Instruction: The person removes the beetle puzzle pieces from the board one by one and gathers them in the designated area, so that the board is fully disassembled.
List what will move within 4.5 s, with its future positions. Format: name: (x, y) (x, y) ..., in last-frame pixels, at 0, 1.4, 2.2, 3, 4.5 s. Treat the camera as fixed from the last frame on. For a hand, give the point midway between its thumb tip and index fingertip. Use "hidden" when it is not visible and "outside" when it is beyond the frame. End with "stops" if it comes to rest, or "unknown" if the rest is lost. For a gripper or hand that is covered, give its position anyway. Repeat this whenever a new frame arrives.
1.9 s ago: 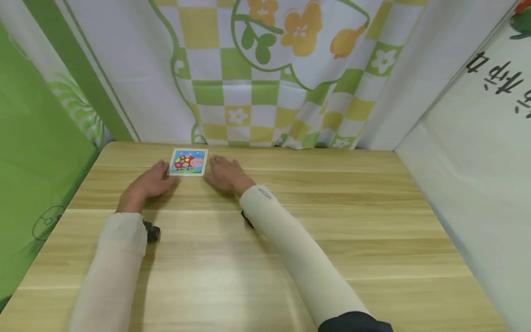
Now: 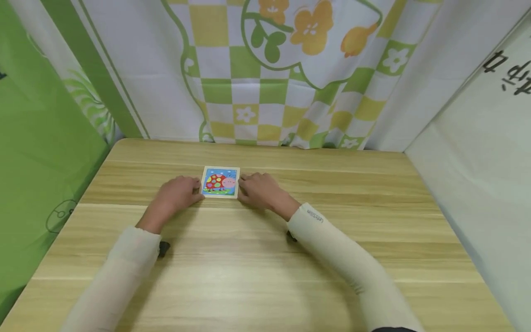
square wooden beetle puzzle board: (220, 182) (236, 194) stops
left hand: (207, 193) (224, 199) (245, 202) stops
right hand: (247, 193) (258, 196) (253, 187) stops

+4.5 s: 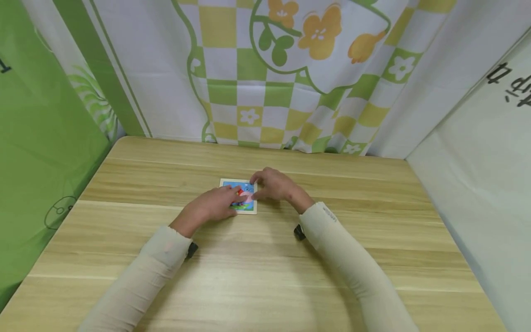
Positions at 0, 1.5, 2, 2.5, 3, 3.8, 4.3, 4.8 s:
small blue puzzle piece: hidden hidden (250, 185) (260, 184) (303, 180) (349, 181) stops
right hand: (255, 191) (255, 188) (257, 182) (267, 178) (310, 173) (355, 174) stops

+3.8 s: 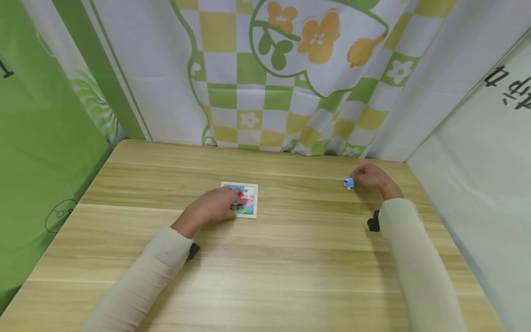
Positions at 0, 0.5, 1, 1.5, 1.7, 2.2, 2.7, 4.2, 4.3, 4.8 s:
right hand: (354, 177) (354, 178) (353, 177) (321, 175) (297, 177) (259, 186) (252, 192) (248, 184) (248, 184) (251, 182)

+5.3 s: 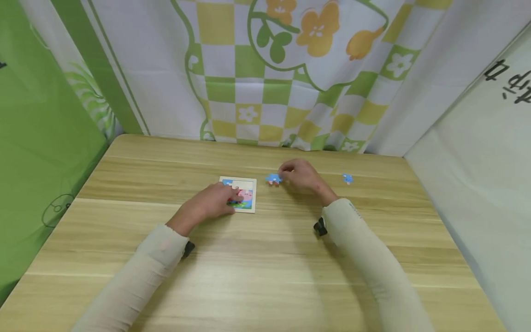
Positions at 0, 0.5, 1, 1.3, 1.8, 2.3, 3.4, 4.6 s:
blue puzzle piece with red edge: (274, 179) (312, 173) (326, 175) (326, 175) (325, 176) (325, 176) hidden (324, 177)
right hand: (283, 174) (319, 168) (333, 169) (333, 169) (332, 171) (332, 172) (287, 170) (240, 184)

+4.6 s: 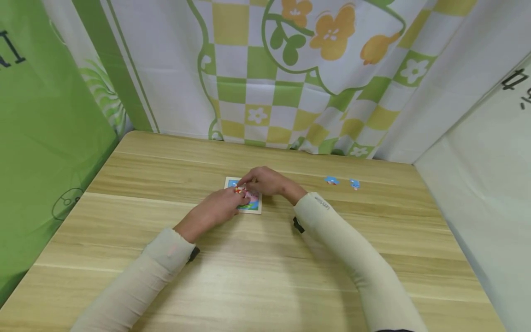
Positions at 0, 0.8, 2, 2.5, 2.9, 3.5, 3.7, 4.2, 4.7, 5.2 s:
blue puzzle piece with yellow tab: (233, 184) (234, 182) (255, 179) (295, 174) (303, 175) stops
right hand: (246, 185) (245, 183) (265, 175) (303, 169) (311, 169) (310, 171) (310, 171) (311, 172) (304, 172) (273, 186)

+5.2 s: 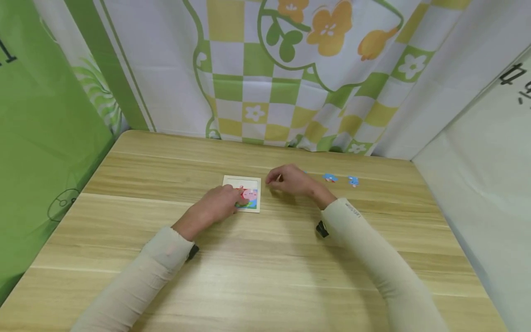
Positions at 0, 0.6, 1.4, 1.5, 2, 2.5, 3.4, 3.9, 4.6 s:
pink puzzle piece: (251, 194) (251, 194) (252, 193) (251, 193) (251, 194) (250, 193) (253, 191) (282, 191) (339, 195)
right hand: (272, 184) (259, 192) (258, 195) (258, 195) (260, 188) (260, 188) (264, 185) (291, 186) (347, 191)

